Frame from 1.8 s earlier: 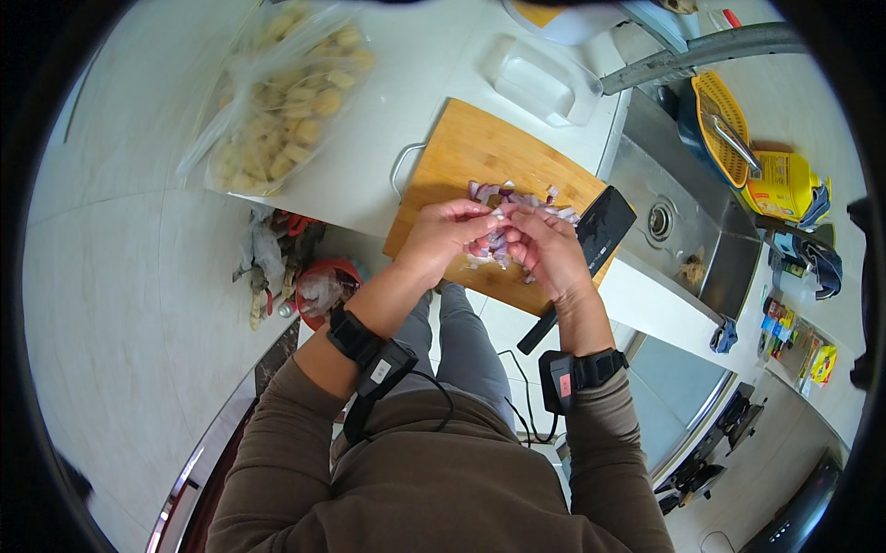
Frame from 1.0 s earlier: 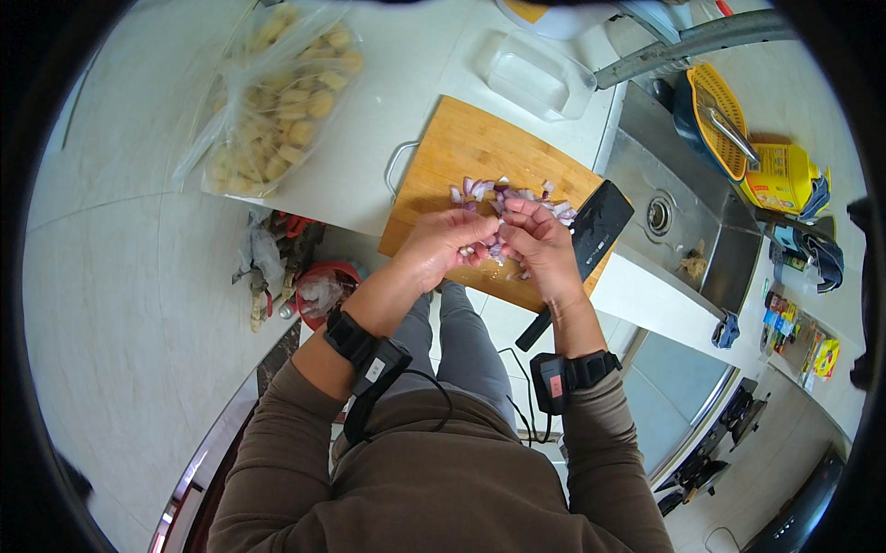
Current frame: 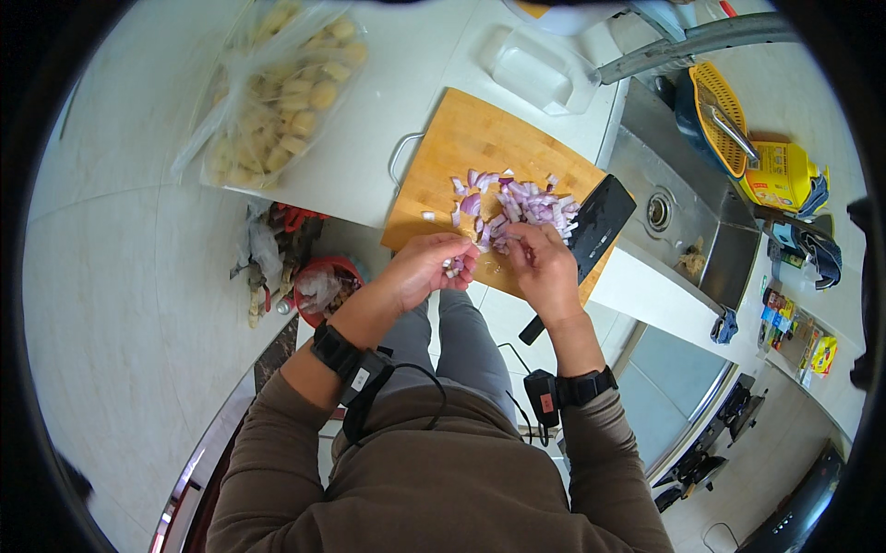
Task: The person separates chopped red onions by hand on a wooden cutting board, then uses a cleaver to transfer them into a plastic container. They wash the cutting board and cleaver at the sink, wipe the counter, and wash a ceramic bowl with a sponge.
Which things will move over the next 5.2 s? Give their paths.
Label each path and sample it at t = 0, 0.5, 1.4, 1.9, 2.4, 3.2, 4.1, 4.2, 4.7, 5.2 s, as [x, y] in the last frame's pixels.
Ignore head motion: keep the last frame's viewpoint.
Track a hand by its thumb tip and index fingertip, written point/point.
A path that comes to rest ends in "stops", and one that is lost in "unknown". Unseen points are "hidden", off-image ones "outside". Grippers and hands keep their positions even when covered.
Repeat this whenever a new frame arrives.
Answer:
handful of onion scraps: [453, 265] [449, 263] hidden hidden [457, 246] [453, 244] [404, 241] [402, 243] [441, 231] [451, 232]
left hand: [467, 243]/[477, 254] [463, 236]/[476, 239] [493, 245]/[493, 235] [488, 240]/[491, 237] [461, 229]/[464, 230] [464, 222]/[469, 224] [409, 214]/[417, 212] [407, 218]/[415, 214] [450, 208]/[460, 202] [462, 211]/[472, 209]
right hand: [509, 246]/[508, 233] [501, 245]/[510, 226] [503, 247]/[505, 228] [508, 250]/[507, 231] [513, 231]/[506, 213] [494, 232]/[493, 216] [524, 252]/[521, 239] [522, 255]/[520, 240] [488, 246]/[486, 212] [523, 251]/[533, 210]

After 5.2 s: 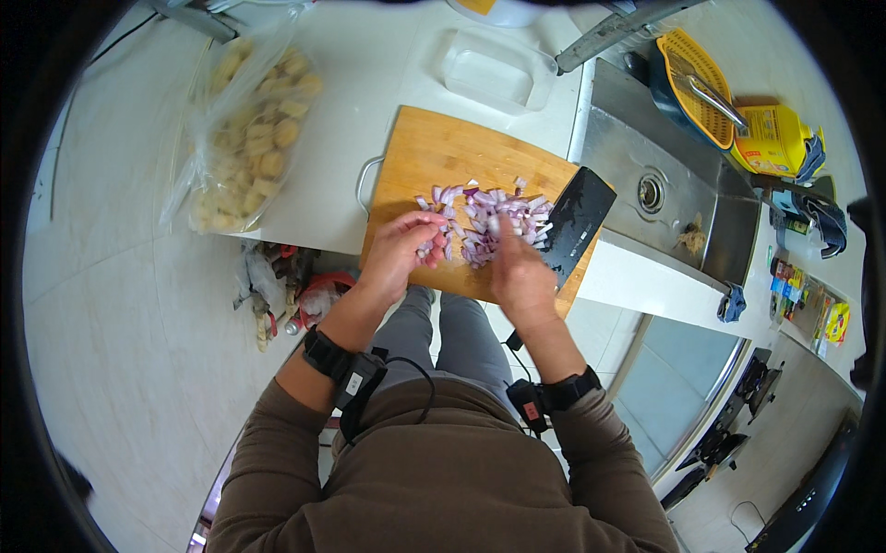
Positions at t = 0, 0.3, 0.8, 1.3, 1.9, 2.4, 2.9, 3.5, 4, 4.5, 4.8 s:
handful of onion scraps: [425, 249] [423, 250] [450, 255] [470, 253] [490, 244] [468, 231] [482, 256] [476, 240] [476, 249] [471, 246] [461, 239]
left hand: [432, 226]/[444, 223] [430, 228]/[441, 222] [461, 231]/[472, 227] [481, 231]/[491, 231] [503, 219]/[513, 216] [477, 202]/[488, 200] [496, 229]/[506, 237] [493, 216]/[499, 222] [494, 223]/[496, 231] [487, 217]/[490, 228] [469, 205]/[476, 219]
right hand: [501, 257]/[505, 215] [485, 257]/[484, 234] [521, 218]/[528, 207] [521, 215]/[529, 211] [527, 210]/[528, 196] [519, 196]/[519, 198] [511, 245]/[506, 237] [517, 207]/[521, 199] [503, 224]/[503, 223] stops

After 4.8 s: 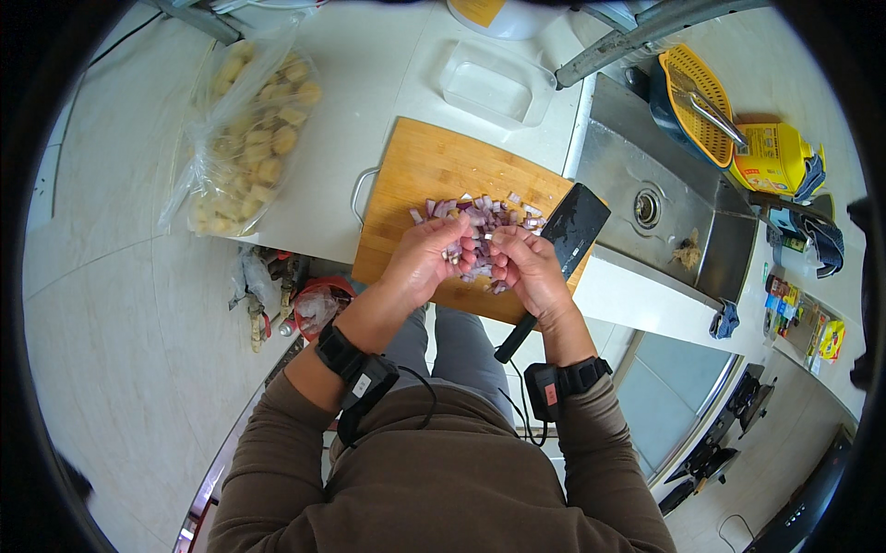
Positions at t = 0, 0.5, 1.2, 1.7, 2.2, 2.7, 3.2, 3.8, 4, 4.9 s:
handful of onion scraps: [453, 253] [465, 265] [462, 275] [455, 273] [472, 264] [469, 271] [437, 258] [465, 297] [465, 291] [445, 281]
left hand: [462, 219]/[468, 233] [474, 237]/[484, 248] [477, 252]/[482, 262] [467, 249]/[474, 259] [485, 236]/[497, 243] [485, 249]/[488, 254] [446, 244]/[453, 248] [482, 278]/[487, 278] [485, 272]/[490, 271] [455, 264]/[464, 269]
right hand: [494, 237]/[489, 237] [483, 265]/[488, 256] [508, 253]/[506, 245] [508, 227]/[498, 209] [501, 259]/[504, 244] [507, 266]/[509, 255] [529, 271]/[530, 264] [500, 287]/[509, 278] stops

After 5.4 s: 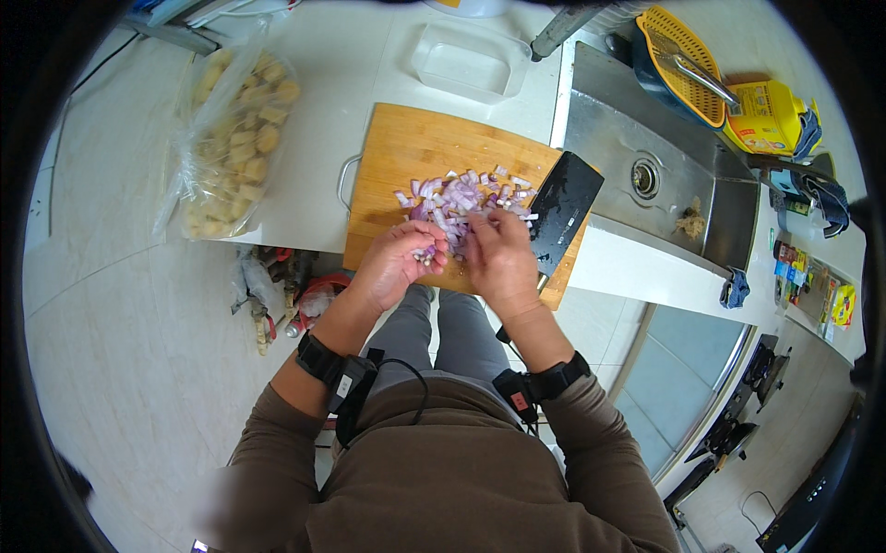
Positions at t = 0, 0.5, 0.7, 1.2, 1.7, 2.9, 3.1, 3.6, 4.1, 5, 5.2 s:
handful of onion scraps: [425, 254] [407, 246] [404, 245] [420, 249] [425, 248] [430, 253] [418, 251] [417, 250] [422, 251] [431, 256] [428, 258]
left hand: [427, 238]/[437, 237] [408, 227]/[421, 223] [404, 226]/[416, 221] [420, 230]/[436, 226] [427, 229]/[442, 225] [434, 231]/[452, 228] [424, 230]/[439, 228] [421, 230]/[433, 230] [429, 230]/[442, 228] [444, 240]/[455, 237] [435, 234]/[446, 234]
right hand: [478, 239]/[476, 218] [502, 247]/[499, 232] [479, 227]/[476, 213] [476, 223]/[488, 216] [480, 224]/[488, 216] [490, 243]/[477, 222] [534, 241]/[534, 224] [491, 239]/[489, 226] [505, 209]/[505, 196] [529, 242]/[530, 234] [518, 224]/[519, 214]

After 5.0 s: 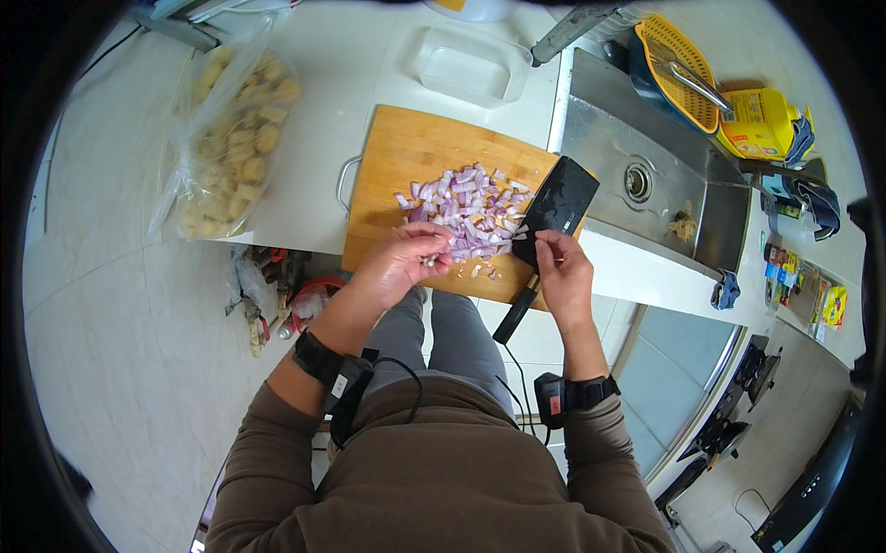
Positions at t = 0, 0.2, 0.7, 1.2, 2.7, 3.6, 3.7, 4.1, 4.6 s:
black cleaver: [556, 212] [556, 212] [556, 212] [556, 212] [556, 212] [551, 210] [544, 210] [491, 220] [551, 265]
handful of onion scraps: [431, 259] [428, 260] [391, 262] [290, 324] hidden hidden hidden hidden hidden
left hand: [444, 243]/[454, 239] [435, 237]/[445, 236] [389, 237]/[402, 238] [278, 317]/[284, 309] [310, 358]/[293, 350] [490, 260]/[498, 248] [481, 233]/[487, 212] [431, 200]/[435, 178] [429, 95]/[435, 85]
right hand: [526, 245]/[527, 237] [515, 227]/[516, 217] [535, 265]/[537, 257] [494, 262]/[491, 254] [456, 331]/[447, 326] [530, 292]/[550, 273] [529, 293]/[548, 271] [507, 309]/[520, 286] [531, 319]/[528, 322]

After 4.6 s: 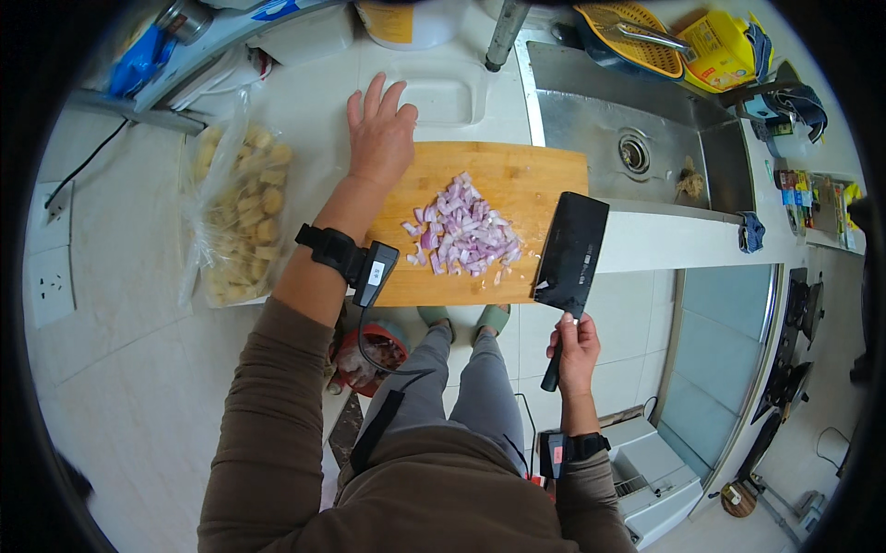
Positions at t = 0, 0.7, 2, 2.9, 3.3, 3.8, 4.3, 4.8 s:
black cleaver: [570, 256] [544, 245] [547, 233] [537, 222] stops
clear plastic container: [435, 94] [425, 110] stops
pale onion core piece: hidden hidden [430, 232] [425, 250] [430, 251] [431, 256] [439, 263] hidden
left hand: [407, 127]/[410, 116] [438, 248]/[446, 236] [414, 231]/[424, 230] [411, 251]/[418, 242] [418, 252]/[427, 242] [420, 252]/[430, 243] [428, 259]/[436, 251] [382, 356]/[386, 352]
right hand: [566, 314]/[564, 318] [536, 304]/[536, 306] [546, 291]/[573, 268] [468, 233]/[472, 226] [471, 233]/[475, 228] [463, 227]/[473, 224] [482, 246]/[490, 243] [542, 272]/[543, 259]

